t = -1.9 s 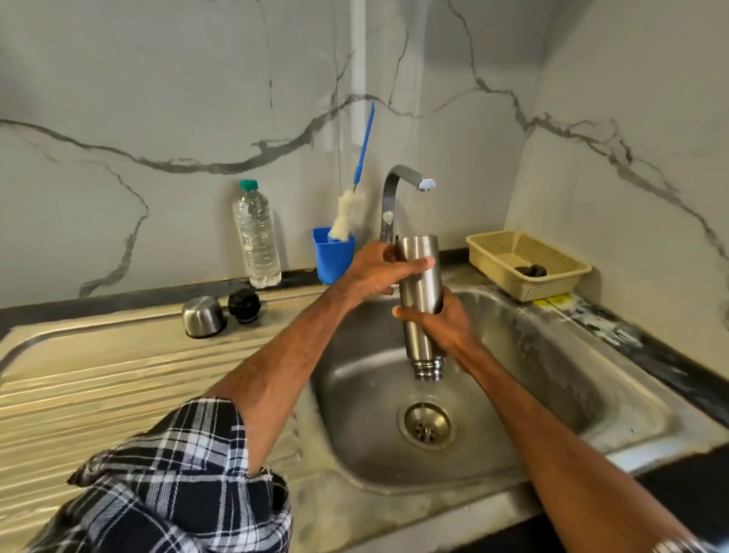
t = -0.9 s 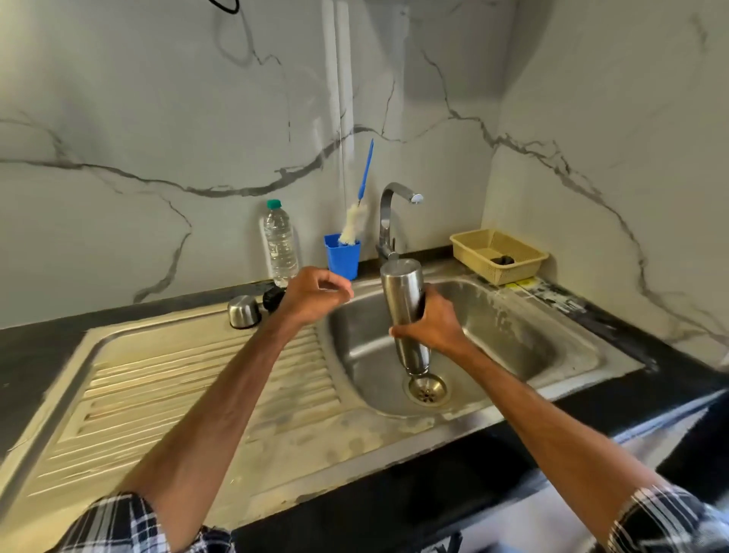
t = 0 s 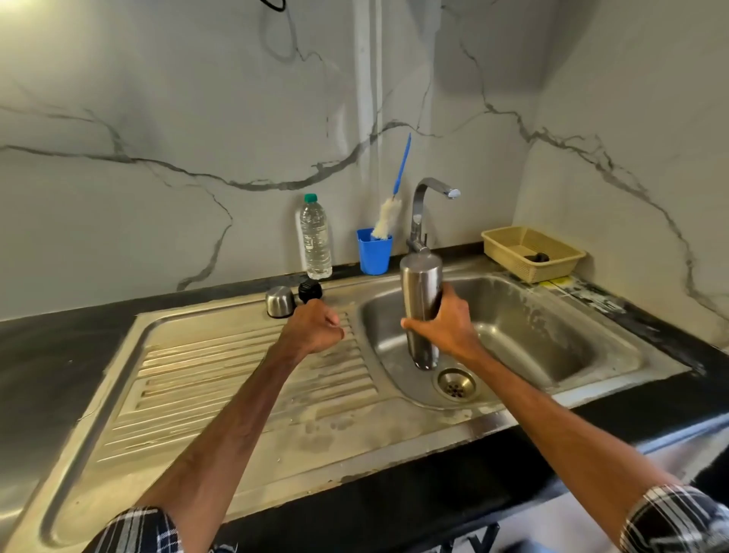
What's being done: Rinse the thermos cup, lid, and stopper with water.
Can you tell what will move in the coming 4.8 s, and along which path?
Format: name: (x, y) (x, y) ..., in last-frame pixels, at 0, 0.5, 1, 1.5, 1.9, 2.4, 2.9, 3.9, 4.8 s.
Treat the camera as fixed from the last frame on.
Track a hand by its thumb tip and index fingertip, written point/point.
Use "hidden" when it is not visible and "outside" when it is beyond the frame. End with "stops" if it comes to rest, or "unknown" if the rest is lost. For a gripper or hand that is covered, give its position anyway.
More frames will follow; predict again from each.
stainless steel thermos body: (421, 308) (391, 276) (338, 233) (332, 248) stops
black thermos stopper: (310, 291) (310, 291) (310, 291) (310, 291) (310, 291) (310, 291) (311, 288) (363, 305) (438, 286)
left hand: (339, 334)/(336, 334) (319, 328)/(316, 321) (304, 319)/(305, 310) (301, 319)/(302, 311) (300, 319)/(301, 312) (296, 316)/(299, 308) (313, 295)/(301, 280) (379, 314)/(361, 303) (422, 247)/(422, 233)
right hand: (404, 323)/(430, 286) (369, 296)/(398, 256) (318, 246)/(345, 217) (313, 261)/(338, 233) (312, 266)/(338, 238) (342, 286)/(368, 263) (378, 317)/(378, 304) (364, 327)/(360, 296) (429, 292)/(443, 279)

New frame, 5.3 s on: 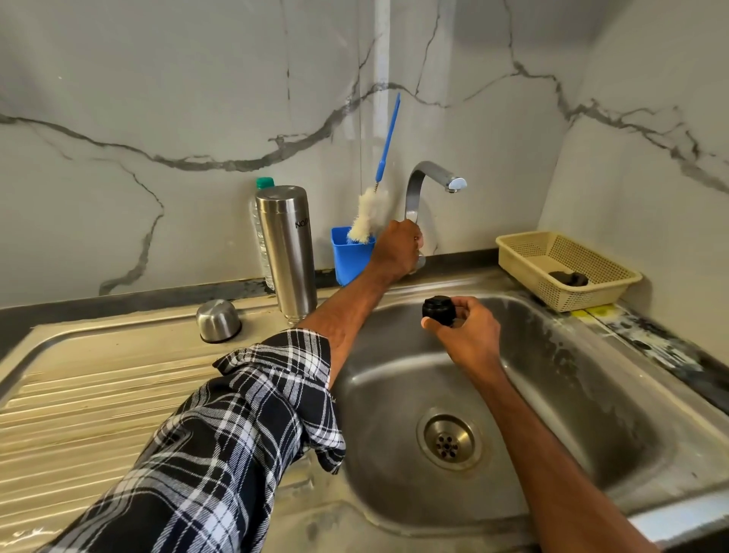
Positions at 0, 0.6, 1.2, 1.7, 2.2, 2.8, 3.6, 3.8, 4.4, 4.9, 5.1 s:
black thermos stopper: (439, 310) (439, 311) (445, 294) (442, 302) (440, 308) (428, 303) (446, 296) (451, 296) (444, 297) stops
left hand: (420, 252)/(414, 244) (419, 252)/(412, 245) (408, 315)/(416, 304) (411, 320)/(411, 306) (416, 322)/(420, 312) (413, 312)/(425, 313) (440, 288)/(444, 295) (434, 286)/(443, 290) (452, 292)/(443, 276) (443, 287)/(447, 291) (444, 289)/(441, 291)
right hand: (425, 319)/(449, 301) (426, 321)/(450, 300) (427, 310)/(446, 285) (424, 313)/(443, 291) (423, 317)/(438, 293) (428, 305)/(422, 296) (440, 312)/(445, 280) (447, 310)/(455, 274) (432, 311)/(438, 285) (434, 307)/(435, 296) (430, 307)/(438, 299)

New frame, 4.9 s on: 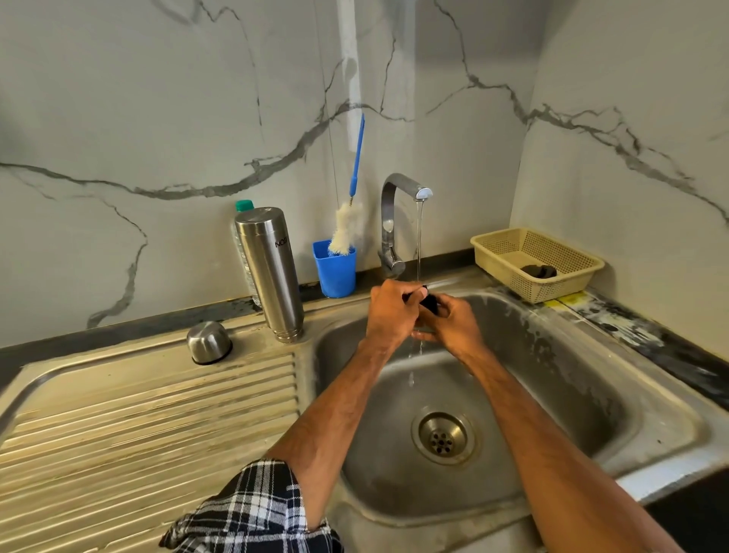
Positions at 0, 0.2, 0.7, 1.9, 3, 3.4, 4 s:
left hand: (423, 291)/(427, 294) (424, 292)/(422, 294) (419, 294)/(416, 305) (390, 285)/(396, 300) (427, 300)/(411, 281) (429, 288)/(416, 273) (434, 306)/(424, 274)
right hand: (416, 310)/(417, 299) (412, 311)/(420, 302) (414, 312)/(428, 285) (413, 302)/(421, 283) (430, 292)/(422, 295) (433, 283)/(424, 290) (435, 280)/(415, 301)

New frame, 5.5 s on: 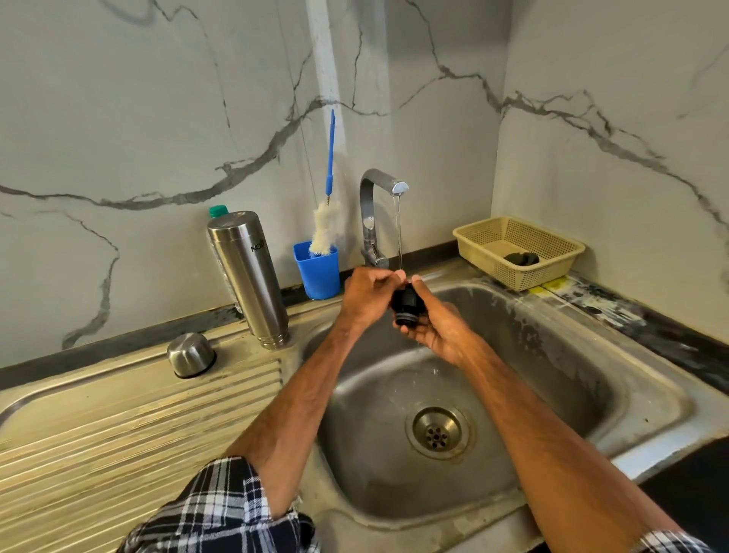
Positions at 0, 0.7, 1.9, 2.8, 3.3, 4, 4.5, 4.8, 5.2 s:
left hand: (402, 275)/(404, 283) (402, 303)/(401, 292) (410, 301)/(396, 285) (406, 306)/(401, 288) (409, 303)/(401, 287) (407, 301)/(393, 283) (408, 301)/(396, 284) (406, 298)/(395, 279) (379, 305)/(382, 283)
right hand: (413, 280)/(399, 303) (407, 302)/(401, 308) (413, 299)/(404, 297) (413, 297)/(411, 290) (415, 294)/(414, 287) (414, 292)/(415, 285) (415, 292)/(419, 282) (412, 288)/(421, 276) (393, 303)/(406, 282)

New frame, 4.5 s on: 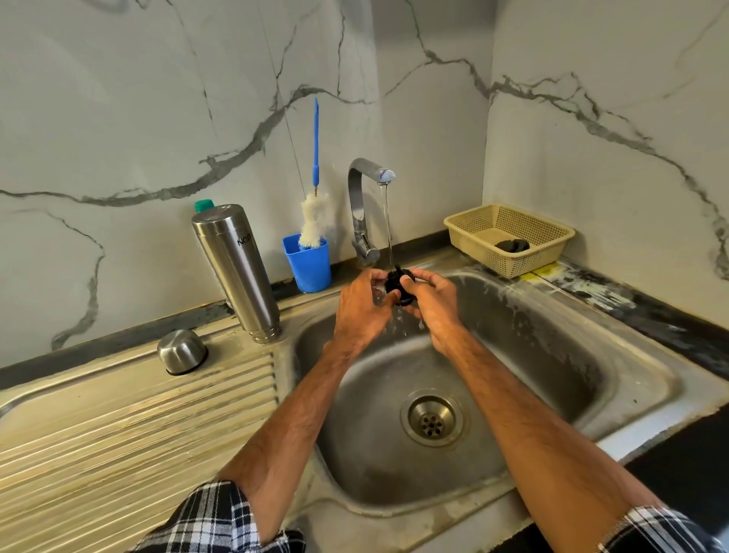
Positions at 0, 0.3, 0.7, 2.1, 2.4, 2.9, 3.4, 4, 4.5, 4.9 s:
black thermos stopper: (400, 286) (398, 280) (394, 290) (394, 287) (393, 290) (394, 290) (396, 287) (388, 267) (392, 296) (392, 339)
left hand: (398, 291)/(385, 275) (396, 288)/(384, 269) (369, 296)/(371, 274) (383, 284)/(384, 266) (371, 272)/(368, 250) (371, 271)/(364, 230) (375, 291)/(378, 269) (343, 330)/(345, 305) (349, 323)/(356, 303) (351, 322)/(361, 306)
right hand: (405, 282)/(409, 272) (401, 278)/(411, 265) (383, 293)/(396, 272) (382, 301)/(391, 283) (382, 302)/(395, 290) (382, 300)/(402, 286) (384, 288)/(396, 280) (366, 276)/(385, 253) (372, 312)/(389, 297) (382, 359)/(397, 335)

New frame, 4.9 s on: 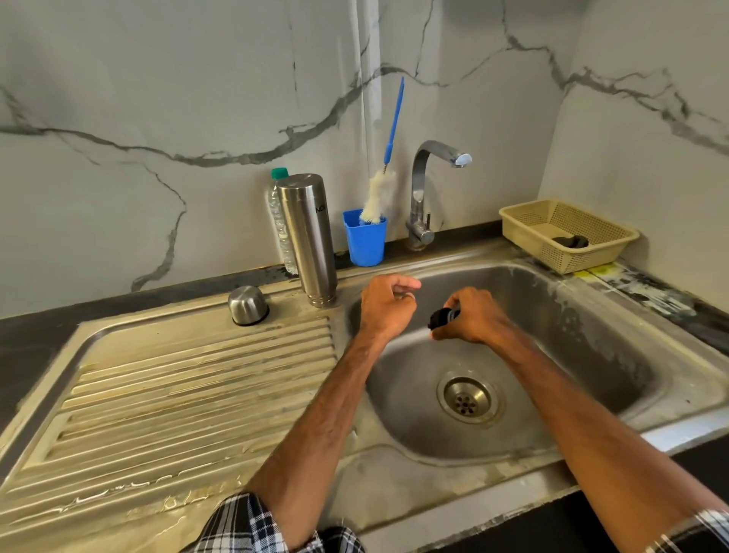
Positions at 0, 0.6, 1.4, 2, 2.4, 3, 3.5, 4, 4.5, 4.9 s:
black thermos stopper: (442, 318) (453, 268) (425, 287) (425, 293) (428, 295) (431, 290) (411, 311) (315, 302) (271, 294) (261, 302)
left hand: (407, 297)/(418, 283) (405, 299)/(414, 286) (434, 304)/(413, 274) (429, 299)/(423, 289) (418, 303)/(417, 274) (395, 295)/(400, 280) (395, 298)/(402, 291) (262, 312)/(275, 309) (216, 316)/(221, 314) (208, 323)/(210, 315)
right hand: (431, 336)/(447, 316) (431, 282)/(451, 253) (421, 285)/(421, 279) (420, 286)/(411, 293) (417, 297)/(421, 290) (413, 303)/(424, 277) (391, 314)/(403, 307) (302, 325)/(306, 291) (268, 306)/(273, 287) (262, 310)/(260, 286)

